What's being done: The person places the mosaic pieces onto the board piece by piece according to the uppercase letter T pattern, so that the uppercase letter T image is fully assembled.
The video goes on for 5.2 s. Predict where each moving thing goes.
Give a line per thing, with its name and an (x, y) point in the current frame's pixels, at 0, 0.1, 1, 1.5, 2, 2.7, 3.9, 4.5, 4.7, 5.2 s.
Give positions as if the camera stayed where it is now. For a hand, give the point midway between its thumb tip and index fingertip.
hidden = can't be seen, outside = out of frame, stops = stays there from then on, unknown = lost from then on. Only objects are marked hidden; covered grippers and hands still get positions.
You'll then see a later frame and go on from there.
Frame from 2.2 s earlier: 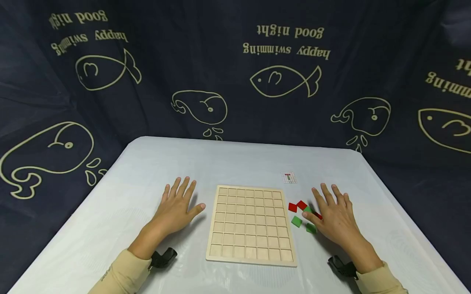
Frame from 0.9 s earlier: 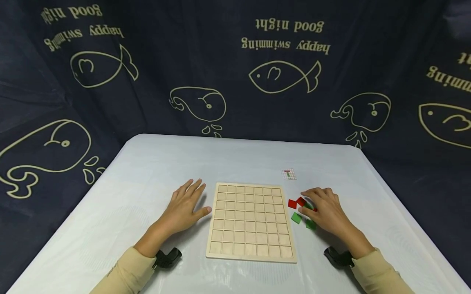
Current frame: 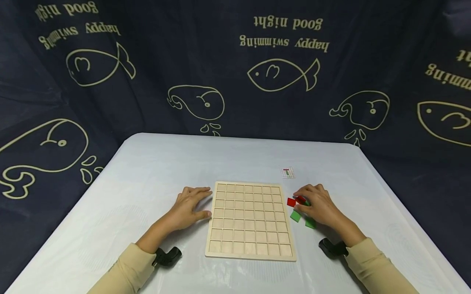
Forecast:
red square mosaic tile: (291, 203) (291, 203) (291, 202) (291, 202) (290, 199) (279, 195) (258, 194) (249, 193) (246, 194) (242, 194)
right hand: (296, 203) (296, 203) (295, 205) (295, 205) (294, 202) (283, 198) (260, 195) (250, 195) (248, 195) (243, 196)

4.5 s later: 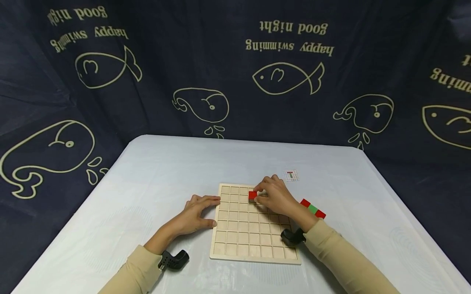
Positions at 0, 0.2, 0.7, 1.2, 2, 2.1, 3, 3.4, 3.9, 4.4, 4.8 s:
red square mosaic tile: (253, 195) (251, 196) (247, 196) (244, 198) stops
right hand: (255, 197) (252, 197) (248, 198) (246, 200) (245, 200) (245, 200) (260, 194) (273, 194) (287, 197) (298, 200) (304, 203)

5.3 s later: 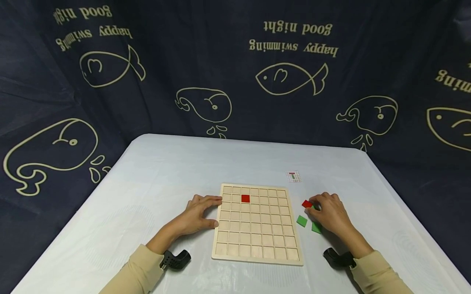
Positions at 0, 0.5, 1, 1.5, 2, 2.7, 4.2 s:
red square mosaic tile: (307, 204) (307, 204) (307, 204) (306, 203) (301, 200) (285, 197) (260, 199)
right hand: (311, 207) (311, 208) (311, 208) (311, 207) (305, 203) (288, 199) (261, 200)

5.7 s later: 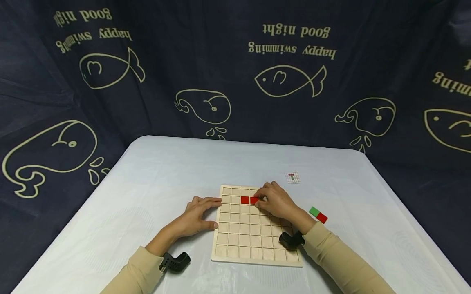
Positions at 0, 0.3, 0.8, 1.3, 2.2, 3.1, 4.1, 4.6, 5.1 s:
right hand: (255, 203) (255, 202) (255, 203) (257, 202) (269, 199) (293, 204) (316, 215) (322, 220) (326, 222)

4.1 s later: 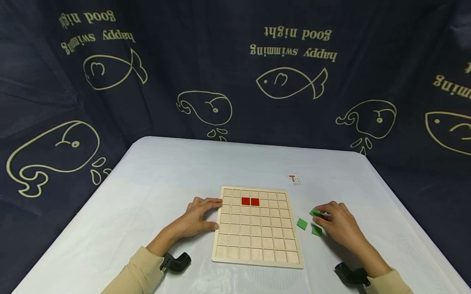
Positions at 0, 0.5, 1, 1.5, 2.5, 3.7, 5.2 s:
red square mosaic tile: (323, 219) (323, 219) (323, 219) (323, 219) (323, 216) (290, 206) (269, 202)
right hand: (316, 216) (323, 221) (327, 224) (328, 225) (328, 221) (294, 209) (271, 203)

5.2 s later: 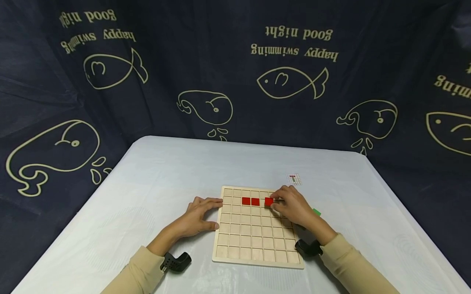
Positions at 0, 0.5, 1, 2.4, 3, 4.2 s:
right hand: (272, 203) (269, 203) (268, 204) (267, 204) (268, 204) (287, 205)

